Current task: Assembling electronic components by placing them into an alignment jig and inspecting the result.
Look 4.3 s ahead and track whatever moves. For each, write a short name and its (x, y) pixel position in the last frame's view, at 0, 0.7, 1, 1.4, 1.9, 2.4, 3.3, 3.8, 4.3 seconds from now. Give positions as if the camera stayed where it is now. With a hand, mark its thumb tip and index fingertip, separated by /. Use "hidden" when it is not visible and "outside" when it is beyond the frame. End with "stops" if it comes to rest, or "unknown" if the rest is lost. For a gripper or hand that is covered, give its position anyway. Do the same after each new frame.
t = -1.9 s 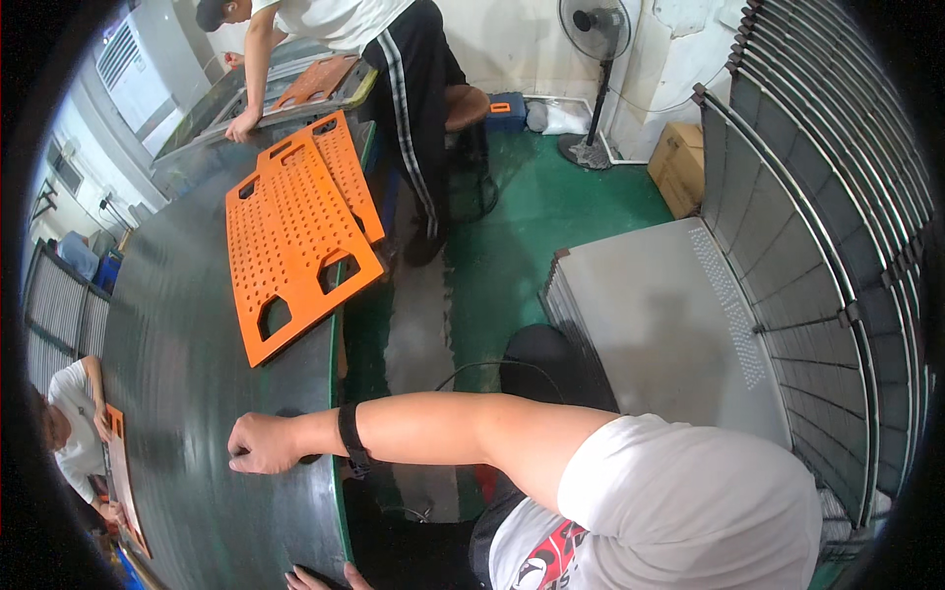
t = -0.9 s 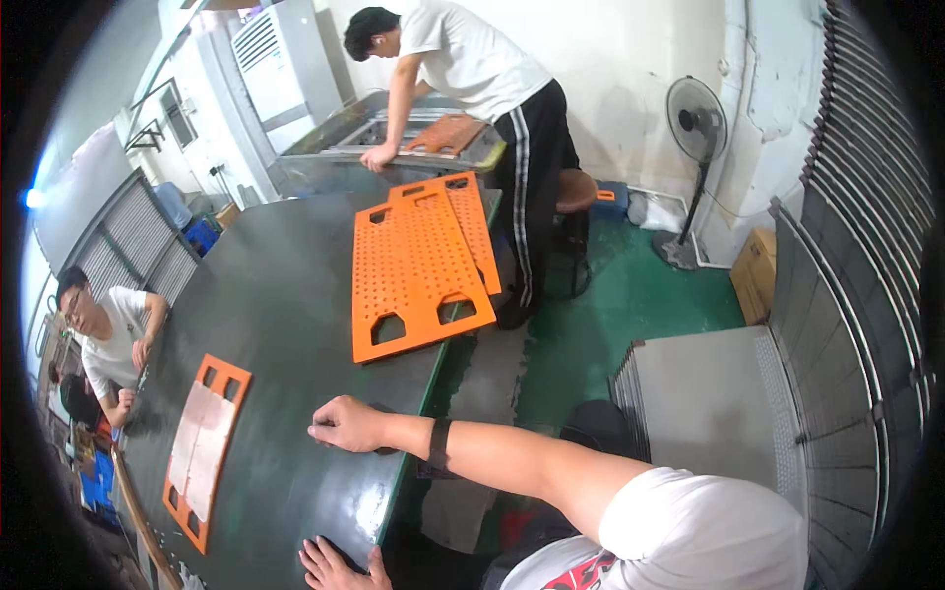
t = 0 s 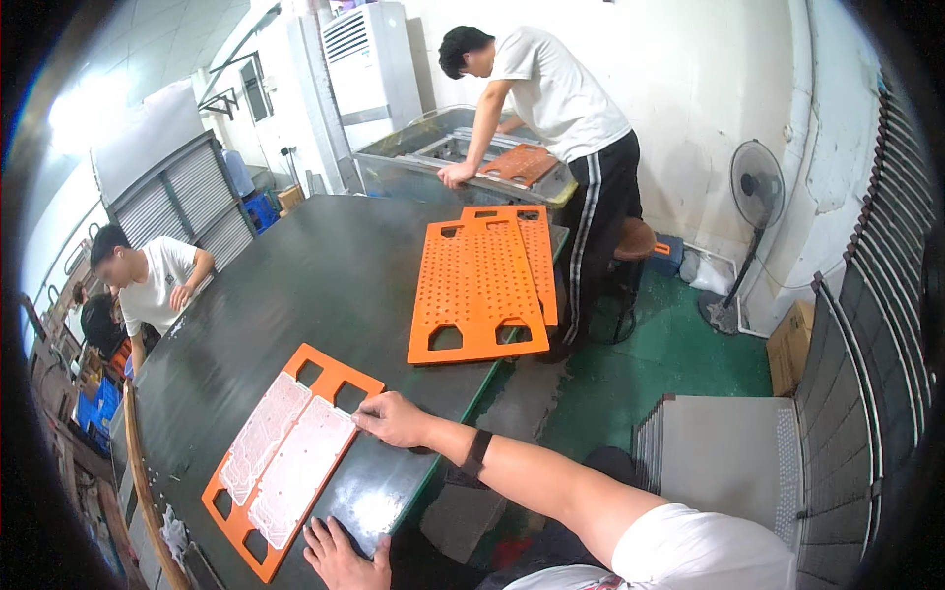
orange alignment jig: (291, 460) (294, 451) (309, 465) (323, 493) (335, 489) (341, 492) (342, 505) (352, 506) (338, 500)
translucent keyboard membrane sheet: (264, 437) (264, 437) (264, 437) (264, 437) (264, 437) (264, 437) (244, 493) (274, 481) (297, 474)
translucent keyboard membrane sheet: (304, 471) (304, 471) (304, 471) (304, 471) (357, 509) (356, 511) (365, 525) stops
left hand: (377, 542)/(325, 520) (318, 543)/(265, 509) (315, 556)/(271, 525) (356, 587)/(302, 557) (366, 571)/(308, 546) (376, 537)/(320, 507) (329, 541)/(272, 515) (359, 459)/(313, 428) (295, 561)/(250, 535)
right hand: (352, 418)/(362, 425) (366, 380)/(375, 361) (381, 404)/(384, 392) (387, 439)/(383, 412) (372, 497)/(361, 443) (384, 498)/(367, 439) (317, 489)/(296, 448) (334, 451)/(319, 407) (317, 458)/(314, 412)

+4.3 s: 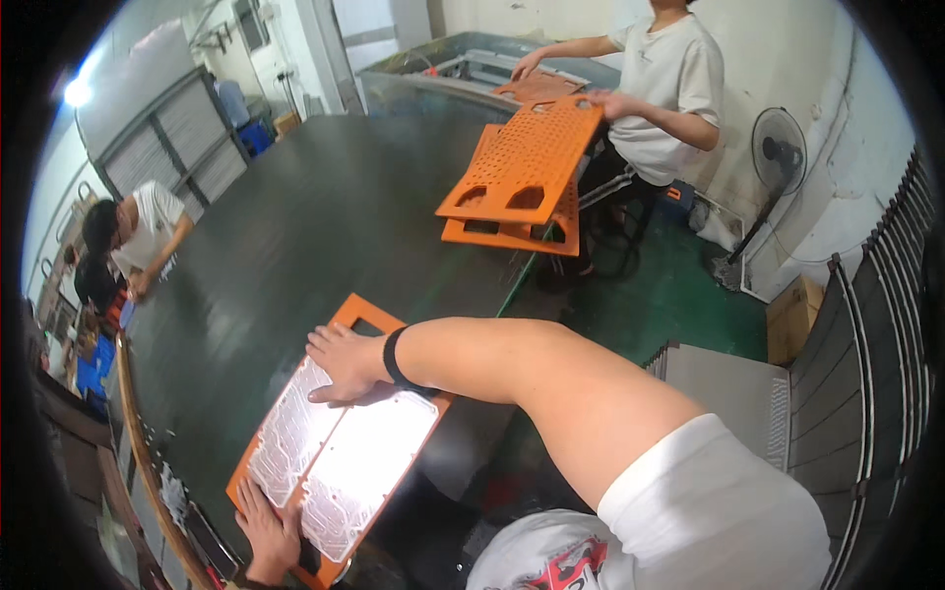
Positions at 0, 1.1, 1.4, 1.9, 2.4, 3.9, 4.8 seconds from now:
orange alignment jig: (337, 440) (388, 488) (290, 434) (337, 441) (309, 433) (517, 237) (492, 247)
translucent keyboard membrane sheet: (297, 425) (349, 460) hidden hidden hidden (353, 459) (350, 470)
translucent keyboard membrane sheet: (368, 469) (423, 511) (392, 491) (344, 456) (302, 420) stops
left hand: (293, 510)/(247, 484) (324, 583)/(298, 567) (237, 546)/(244, 542) (254, 508)/(272, 535) (190, 499)/(209, 508) (522, 480)/(511, 452) (443, 521)/(432, 504)
right hand: (316, 398)/(312, 346) (466, 361)/(433, 344) (420, 317)/(417, 314) (411, 318)/(433, 322) (405, 297)/(423, 309) (583, 291)/(562, 305) (421, 394)/(398, 366)

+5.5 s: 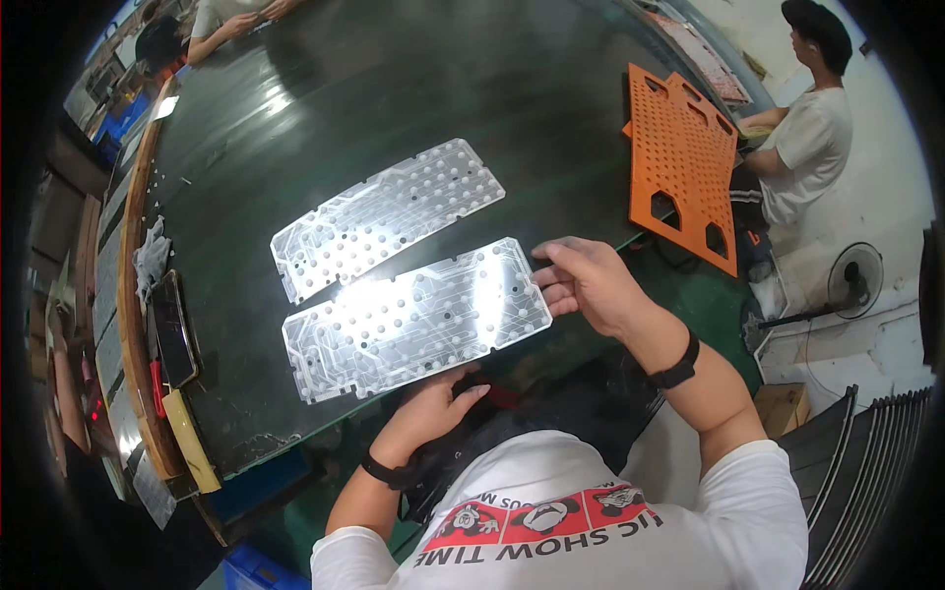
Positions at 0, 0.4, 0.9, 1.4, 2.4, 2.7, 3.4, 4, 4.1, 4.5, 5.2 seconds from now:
translucent keyboard membrane sheet: (416, 320) (454, 318) (662, 368) (706, 384) (718, 401) (715, 411) stops
translucent keyboard membrane sheet: (387, 220) (387, 220) (387, 220) (387, 220) (387, 220) (387, 220) (387, 220) (344, 175) (367, 177) (378, 176) (406, 173)
left hand: (485, 390)/(473, 369) (503, 375)/(492, 351) (562, 341)/(604, 319) (607, 304)/(662, 289) (484, 255)/(528, 223) (471, 281)/(502, 244) (460, 330)/(452, 294) (468, 324)/(468, 285) (466, 325)/(470, 284) (467, 305)/(474, 259) (476, 292)/(474, 258)
right hand: (550, 245)/(535, 257) (564, 272)/(550, 288) (671, 385)/(655, 382) (666, 447)/(661, 437) (677, 446)/(673, 446) (652, 453)/(646, 452) (439, 115)/(420, 96) (514, 193)/(478, 168) (536, 213)/(504, 181) (514, 171)/(502, 187) (511, 174)/(495, 188)

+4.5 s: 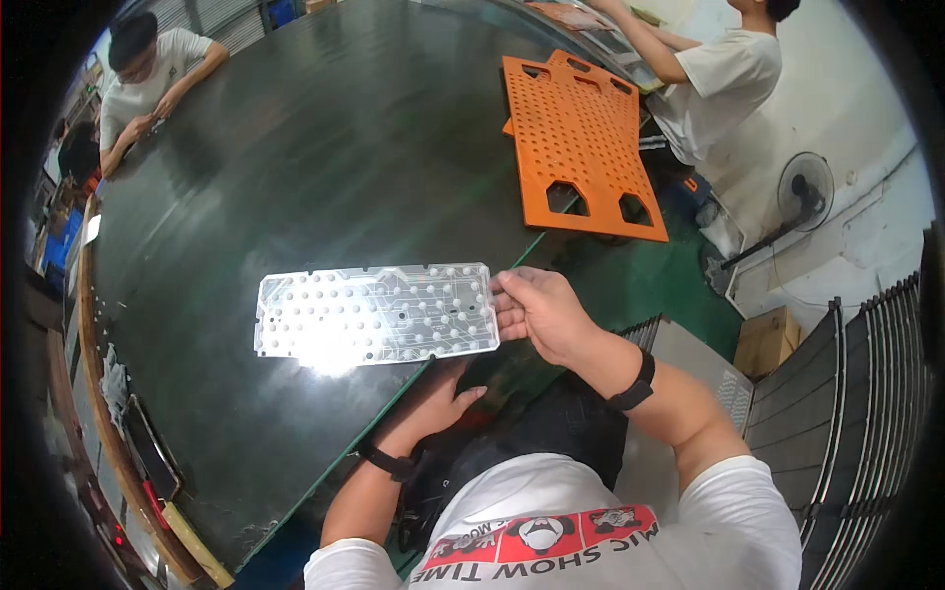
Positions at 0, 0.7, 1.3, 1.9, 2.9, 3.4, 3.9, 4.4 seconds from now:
translucent keyboard membrane sheet: (376, 314) (412, 307) (660, 430) (615, 559) hidden hidden hidden hidden
left hand: (484, 392)/(476, 348) (489, 379)/(475, 346) (601, 425)/(646, 407) (565, 389)/(619, 374) (544, 395)/(565, 354) (423, 475)/(379, 457) (456, 455)/(372, 448) (440, 448)/(353, 442)
right hand: (503, 273)/(492, 288) (501, 277)/(486, 291) (679, 472)/(669, 467) outside (677, 397)/(672, 395) (566, 285)/(563, 280) (535, 224)/(551, 226) (532, 224)/(548, 226)

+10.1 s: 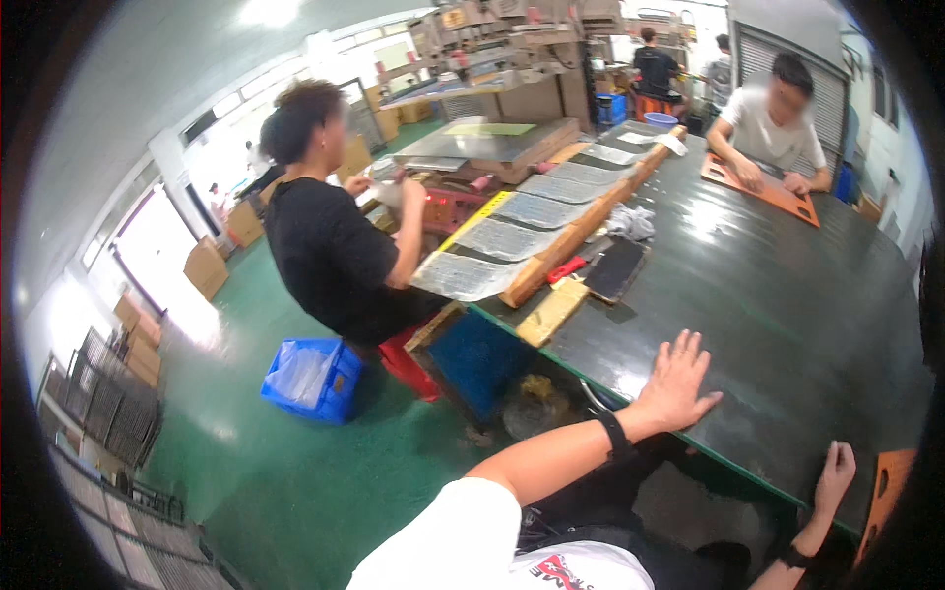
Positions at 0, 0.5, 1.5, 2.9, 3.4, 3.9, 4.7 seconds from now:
left hand: (714, 395)/(702, 351) (694, 392)/(684, 349) (685, 390)/(677, 353) (693, 393)/(682, 357) (696, 394)/(684, 359) (698, 400)/(684, 364) (684, 400)/(680, 355)

